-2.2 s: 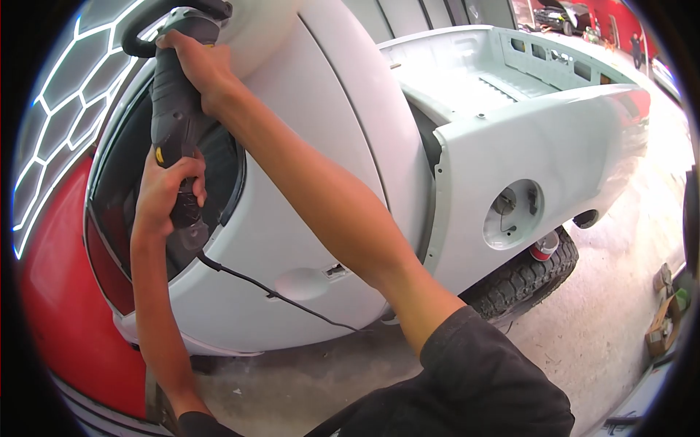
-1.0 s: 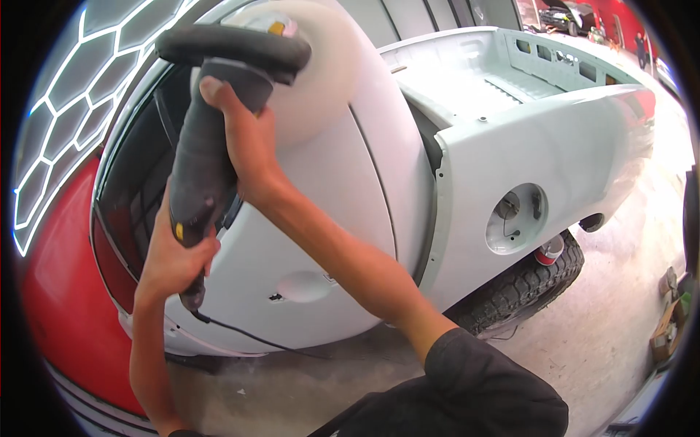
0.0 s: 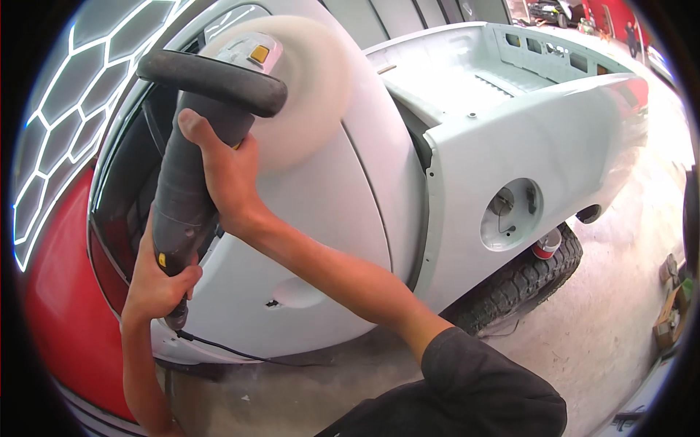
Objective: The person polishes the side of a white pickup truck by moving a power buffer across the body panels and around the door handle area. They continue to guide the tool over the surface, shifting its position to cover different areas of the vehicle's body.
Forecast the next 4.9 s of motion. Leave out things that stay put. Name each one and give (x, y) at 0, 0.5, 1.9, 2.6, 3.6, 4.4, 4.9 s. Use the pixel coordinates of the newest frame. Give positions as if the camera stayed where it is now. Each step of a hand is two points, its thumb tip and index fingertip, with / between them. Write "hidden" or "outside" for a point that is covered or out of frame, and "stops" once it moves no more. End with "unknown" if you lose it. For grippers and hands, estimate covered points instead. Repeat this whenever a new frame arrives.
gray power buffer with round wool pad: (210, 133) (177, 82) (163, 89) (206, 159) (308, 278) (296, 281) (292, 325)
left hand: (194, 268)/(168, 198) (162, 217)/(157, 176) (169, 197)/(165, 184) (216, 273)/(198, 230) (324, 358)/(290, 327) (322, 369)/(282, 335) (330, 391)/(290, 371)
right hand: (187, 116)/(189, 118) (164, 61)/(167, 71) (146, 69)/(153, 75) (171, 166)/(181, 145) (305, 323)/(302, 314) (290, 329)/(287, 320) (311, 363)/(305, 355)

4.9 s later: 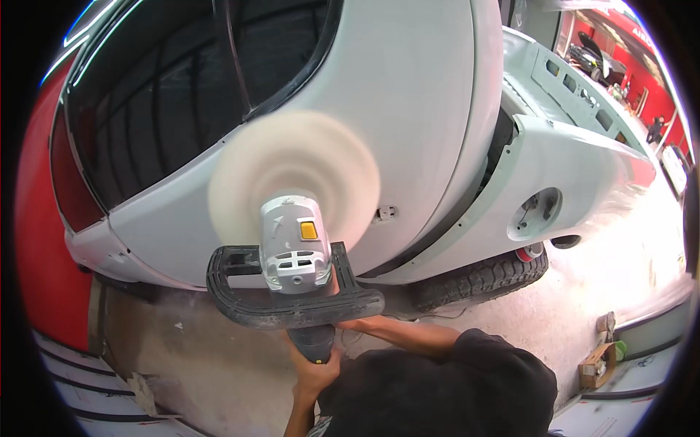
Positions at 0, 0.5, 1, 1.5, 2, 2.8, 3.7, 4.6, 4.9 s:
gray power buffer with round wool pad: (297, 262) (377, 147) (371, 233) (387, 176) outside outside outside (369, 203) (320, 239)
left hand: (334, 348)/(289, 320) (367, 280)/(325, 223) (353, 318)/(324, 277) (358, 290)/(329, 232) (376, 106)/(351, 46) (344, 75)/(329, 41) (348, 64)/(334, 45) (359, 295)/(331, 254) (335, 309)/(312, 289)
right hand: (312, 312)/(304, 301) (356, 206)/(346, 182) (348, 271)/(355, 241) (362, 214)/(367, 189) outside outside outside (362, 238)/(364, 220) (310, 266)/(314, 246)

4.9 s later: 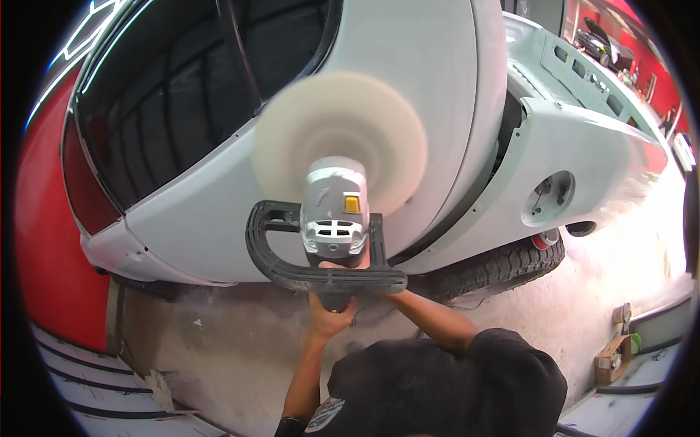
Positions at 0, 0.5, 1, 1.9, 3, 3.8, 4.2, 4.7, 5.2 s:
gray power buffer with round wool pad: (335, 227) (305, 260) (421, 241) (354, 195) outside outside outside outside outside
left hand: (351, 298)/(328, 277) (325, 312)/(309, 293) (372, 303)/(353, 262) (395, 291)/(389, 283) (458, 109)/(439, 95) (436, 17)/outside (424, 26)/(388, 9) (416, 31)/(368, 13) (408, 41)/(364, 23)
right hand: (325, 253)/(329, 233) (292, 294)/(295, 261) (379, 275)/(392, 245) (433, 249)/(394, 197) outside unknown

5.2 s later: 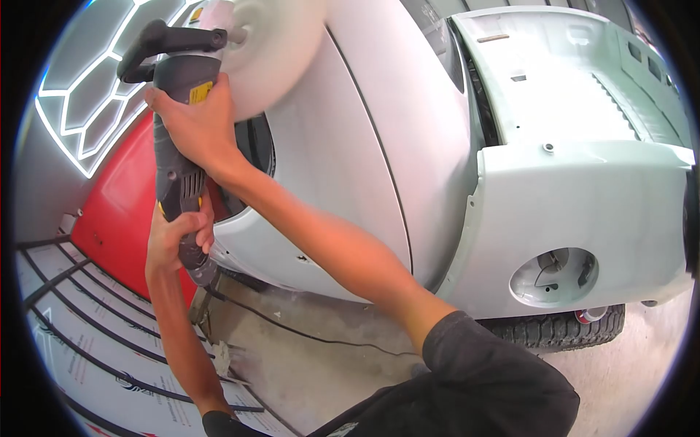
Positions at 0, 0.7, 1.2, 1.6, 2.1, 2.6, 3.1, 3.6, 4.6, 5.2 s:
gray power buffer with round wool pad: (188, 90) (202, 136) (198, 101) (333, 232) (337, 277) (290, 276) (291, 269) (324, 240) (313, 297) (370, 323)
left hand: (202, 214)/(205, 194) (219, 267)/(215, 230) (228, 225)/(229, 207) (339, 330)/(308, 296) (327, 353)/(305, 319) (306, 358)/(281, 324) (311, 356)/(281, 321) (324, 334)/(299, 291) (310, 341)/(302, 322) (329, 351)/(322, 316)
right hand: (154, 94)/(191, 82) (164, 153)/(200, 127) (166, 113)/(203, 89) (324, 295)/(339, 256) (332, 322)/(347, 290) (267, 316)/(275, 301) (273, 312)/(275, 300) (298, 296)/(304, 281) (281, 314)/(292, 291) (335, 343)/(348, 319)

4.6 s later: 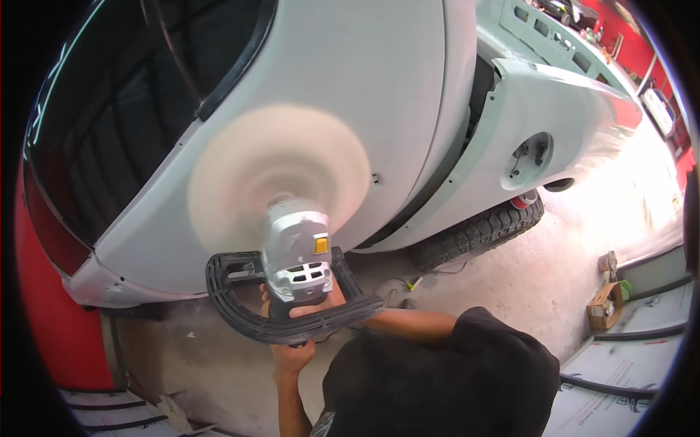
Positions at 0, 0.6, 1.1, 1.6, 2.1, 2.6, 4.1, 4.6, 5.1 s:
gray power buffer with round wool pad: (297, 268) (392, 260) (275, 284) (323, 285) (330, 286) (286, 288) (316, 278) (354, 274) (361, 273)
left hand: (310, 331)/(289, 313) (350, 325)/(323, 286) (263, 341)/(244, 315) (298, 342)/(276, 304) (302, 345)/(283, 313) (279, 348)/(264, 328) (299, 338)/(282, 314) (317, 341)/(295, 303) (323, 340)/(305, 305)
right hand: (283, 311)/(274, 271) (371, 304)/(361, 270) (258, 330)/(253, 297) (304, 328)/(295, 296) (306, 328)/(297, 297) (284, 334)/(274, 305) (308, 320)/(297, 293) (320, 307)/(309, 281) (326, 308)/(314, 283)

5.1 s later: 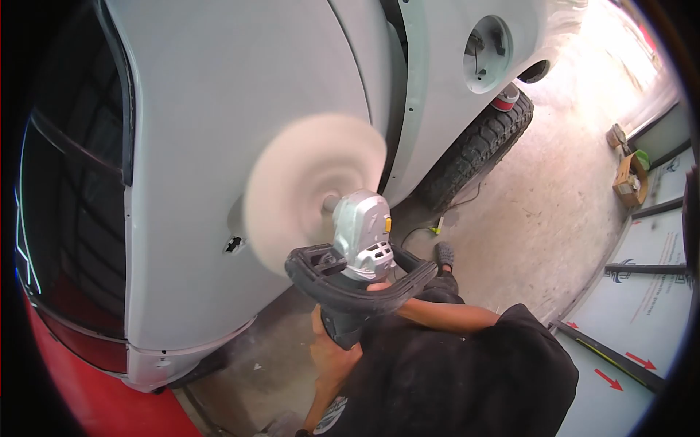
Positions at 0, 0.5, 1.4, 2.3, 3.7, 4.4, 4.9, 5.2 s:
gray power buffer with round wool pad: (359, 249) (299, 282) (307, 289) (304, 284) (377, 223) (277, 286) (333, 203) (280, 257)
left hand: (353, 332)/(317, 305) (328, 349)/(297, 335) (328, 347)/(285, 333) (329, 346)/(295, 333) (360, 322)/(324, 291) (322, 346)/(284, 335) (342, 309)/(289, 275) (327, 334)/(273, 316)
right hand: (332, 303)/(312, 281) (310, 334)/(292, 314) (300, 333)/(284, 317) (309, 324)/(293, 309) (355, 267)/(327, 254) (276, 341)/(255, 318) (354, 256)/(288, 235) (272, 311)/(263, 301)

